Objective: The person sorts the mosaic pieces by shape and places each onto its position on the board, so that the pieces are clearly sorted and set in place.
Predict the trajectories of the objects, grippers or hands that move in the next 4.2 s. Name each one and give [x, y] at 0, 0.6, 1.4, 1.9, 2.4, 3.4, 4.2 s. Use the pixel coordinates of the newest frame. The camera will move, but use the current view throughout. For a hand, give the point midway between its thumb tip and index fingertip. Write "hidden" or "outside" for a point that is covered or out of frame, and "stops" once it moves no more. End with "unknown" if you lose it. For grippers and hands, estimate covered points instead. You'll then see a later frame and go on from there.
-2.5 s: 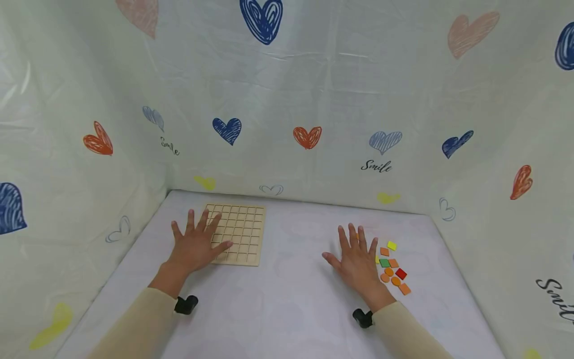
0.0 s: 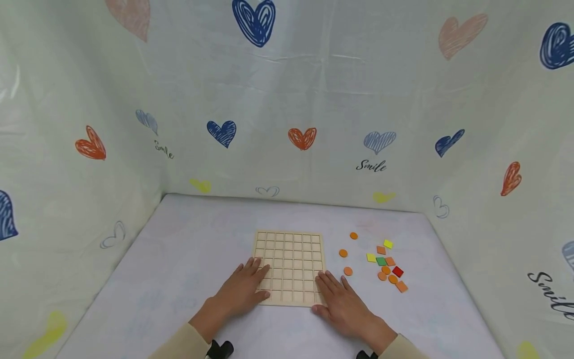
left hand: [265, 283] [250, 268] stops
right hand: [312, 295] [312, 295] [313, 296] [316, 295] [337, 271] [346, 275] [347, 274]

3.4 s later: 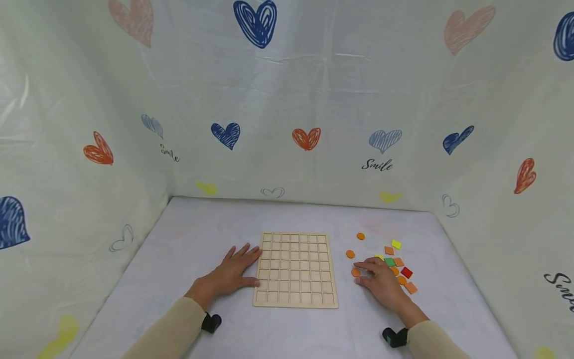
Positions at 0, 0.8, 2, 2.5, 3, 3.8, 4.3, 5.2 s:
pale orange round mosaic piece: [355, 272] [355, 272] [354, 260] [330, 242] [298, 238] [272, 243] [269, 246] [267, 252]
right hand: [354, 276] [355, 276] [354, 261] [328, 245] [295, 240] [267, 246] [265, 247] [263, 253]

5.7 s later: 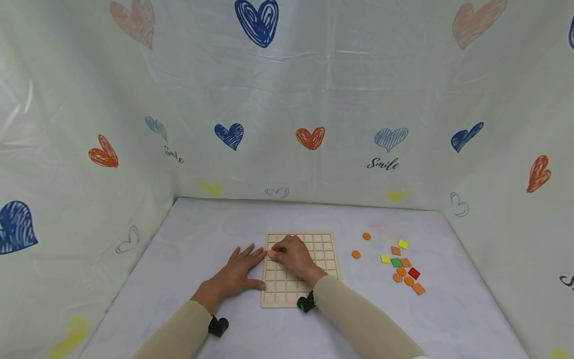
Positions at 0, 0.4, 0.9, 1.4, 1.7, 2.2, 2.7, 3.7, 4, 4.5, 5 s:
right hand: [267, 254] [267, 255] [267, 255] [266, 255] [269, 252] [290, 243] [324, 244] [355, 256] [356, 258] [355, 259] [356, 254]

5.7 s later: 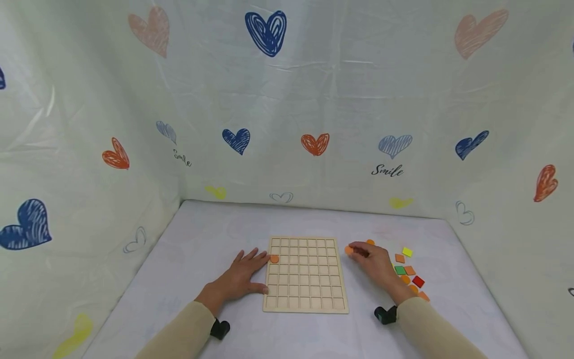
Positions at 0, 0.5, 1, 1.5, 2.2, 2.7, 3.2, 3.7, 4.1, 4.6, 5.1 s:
orange round mosaic piece: [349, 250] [332, 245] [315, 241] [295, 244] [286, 255] stops
right hand: [348, 252] [329, 247] [311, 243] [292, 248] [281, 258] [280, 260] [280, 261] [280, 262] [281, 260] [285, 253] [307, 242]

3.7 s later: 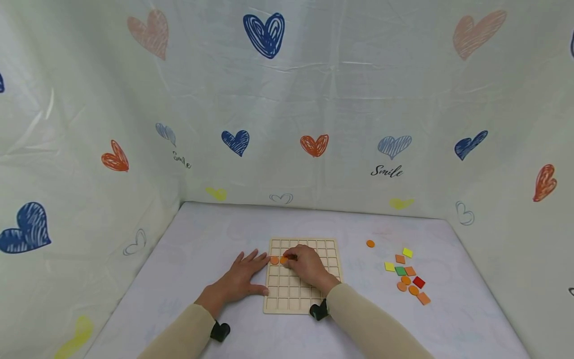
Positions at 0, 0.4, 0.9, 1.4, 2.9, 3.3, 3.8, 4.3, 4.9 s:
right hand: [280, 263] [281, 261] [285, 254] [307, 243] [370, 243] [373, 245] [372, 248] [369, 243] [361, 242]

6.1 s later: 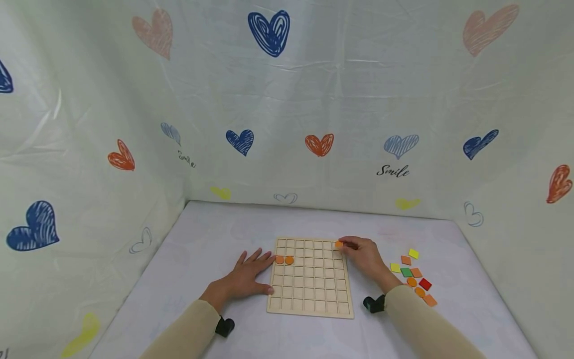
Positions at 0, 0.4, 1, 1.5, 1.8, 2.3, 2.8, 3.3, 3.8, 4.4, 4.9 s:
orange round mosaic piece: [339, 245] [328, 247] [317, 250] [310, 252] [306, 255] [302, 258] stops
right hand: [339, 246] [327, 250] [315, 252] [306, 254] [303, 257] [297, 261] [295, 263] [296, 263] [297, 262] [303, 255] [318, 250]

